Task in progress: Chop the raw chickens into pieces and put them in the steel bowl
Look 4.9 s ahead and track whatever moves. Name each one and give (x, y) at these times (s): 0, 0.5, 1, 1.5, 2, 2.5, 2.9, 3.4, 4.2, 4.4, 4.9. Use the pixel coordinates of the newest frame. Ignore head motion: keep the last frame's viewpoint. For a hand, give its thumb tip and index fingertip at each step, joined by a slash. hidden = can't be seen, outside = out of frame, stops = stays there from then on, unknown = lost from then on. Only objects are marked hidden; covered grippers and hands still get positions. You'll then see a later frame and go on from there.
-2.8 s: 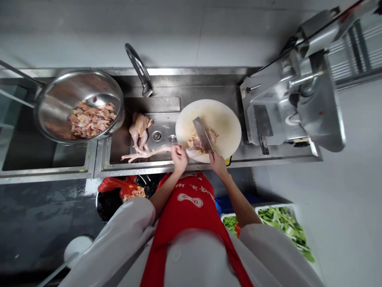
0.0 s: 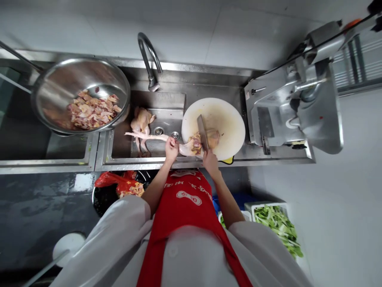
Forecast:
steel cleaver: (203, 132) (199, 122) (199, 124) (235, 129) (239, 140) (248, 137) (248, 134) (229, 118) (234, 97) (248, 72) (217, 115)
raw chicken leg with foot: (164, 138) (161, 138) (145, 141) (150, 132) stops
raw chicken body portion: (206, 140) (207, 135) (210, 136) (210, 136) (216, 138) (238, 127) (222, 133) (217, 134) (211, 135) (209, 133) (202, 133)
left hand: (178, 140)/(173, 143) (180, 143)/(176, 146) (163, 142)/(159, 146) (169, 130)/(167, 126) (216, 140)/(211, 132) (225, 131)/(234, 124) (213, 141)/(213, 137) (213, 136)/(208, 136) (206, 135)/(203, 137) (203, 133)/(201, 134) (198, 132)/(196, 133)
right hand: (206, 150)/(207, 149) (203, 139)/(203, 139) (201, 143)/(201, 143) (230, 147)/(227, 150) (236, 156)/(232, 160) (247, 153)/(242, 156) (249, 151)/(245, 152) (235, 136)/(230, 137) (242, 123)/(237, 123) (237, 122)/(232, 123) (225, 135)/(223, 137)

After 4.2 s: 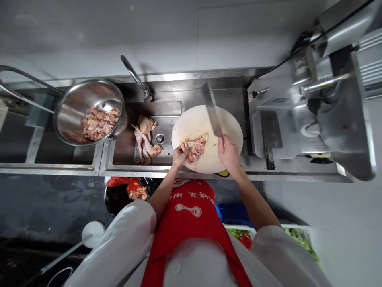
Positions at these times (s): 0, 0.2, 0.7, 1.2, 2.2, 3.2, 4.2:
steel cleaver: (213, 110) (225, 81) (203, 127) (242, 48) (216, 133) (213, 122) (261, 143)
raw chicken body portion: (196, 148) (194, 146) (187, 146) (185, 147) (178, 147) (190, 139) (188, 139)
small chicken chunk: hidden hidden hidden hidden (205, 138) (205, 138) (213, 146)
left hand: (191, 148)/(189, 149) (188, 146)/(187, 147) (182, 145)/(181, 145) (180, 145)/(181, 145) (174, 146)/(172, 146) (189, 139)/(189, 139) (222, 150)/(220, 142)
right hand: (221, 139)/(220, 137) (217, 137)/(216, 136) (210, 149)/(210, 150) (210, 134)/(209, 132) (216, 151)/(214, 153) (214, 141)/(213, 141) (249, 168)/(242, 172)

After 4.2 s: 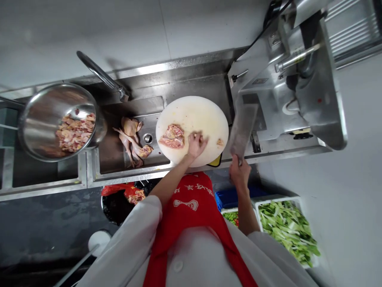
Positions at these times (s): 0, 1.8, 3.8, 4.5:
steel cleaver: (243, 130) (205, 136) (207, 134) (186, 126)
raw chicken body portion: (173, 136) (173, 136) (183, 132) (181, 140)
left hand: (208, 142)/(205, 135) (178, 127)/(177, 126) (184, 132)/(185, 130) (170, 141)/(167, 142)
right hand: (234, 157)/(230, 161) (209, 155)/(208, 158) (210, 153)/(210, 154) (194, 145)/(195, 145)

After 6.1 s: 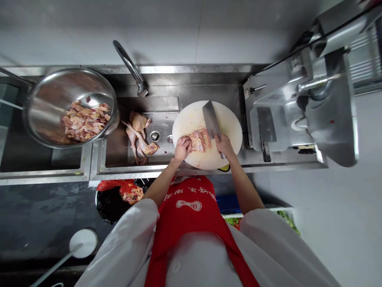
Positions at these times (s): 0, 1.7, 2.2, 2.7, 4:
steel cleaver: (211, 120) (202, 133) (214, 102) hidden hidden
right hand: (216, 135)/(215, 139) (207, 150)/(208, 153) (213, 137)/(214, 135) unknown

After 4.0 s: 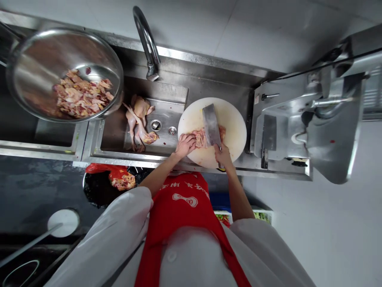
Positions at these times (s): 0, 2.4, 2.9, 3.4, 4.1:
steel cleaver: hidden (198, 132) (198, 132) (197, 132) (212, 115)
raw chicken body portion: (197, 139) (194, 142) (194, 145) (183, 142) (194, 140)
left hand: (195, 144)/(197, 142) (179, 137)/(181, 137) (192, 148)/(191, 147) (183, 145)/(182, 144) (191, 143)/(191, 143)

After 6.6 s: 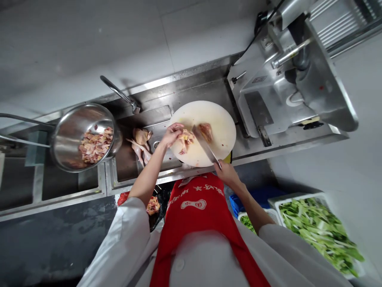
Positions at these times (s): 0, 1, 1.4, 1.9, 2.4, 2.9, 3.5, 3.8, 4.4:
steel cleaver: (205, 143) (207, 143) (210, 140) (191, 137) (187, 139) (186, 129) (197, 112) (186, 140) (187, 116)
raw chicken body portion: (186, 140) (186, 151) (193, 150) (187, 151) (182, 152) (182, 151) (185, 151) stops
left hand: (182, 133)/(183, 129) (185, 150)/(183, 150) (189, 149)/(191, 145) (179, 150)/(179, 148) (176, 150)/(176, 149) (174, 152)/(175, 150) (164, 154)/(166, 153) (185, 152)/(186, 149) (180, 155)/(177, 152)
right hand: (215, 164)/(216, 166) (217, 162)/(216, 155) (220, 160)/(222, 160) (203, 154)/(206, 155) (199, 156)/(202, 158) (198, 151)/(202, 152) (204, 151)/(207, 151) (197, 158)/(199, 160) (199, 151)/(202, 151)

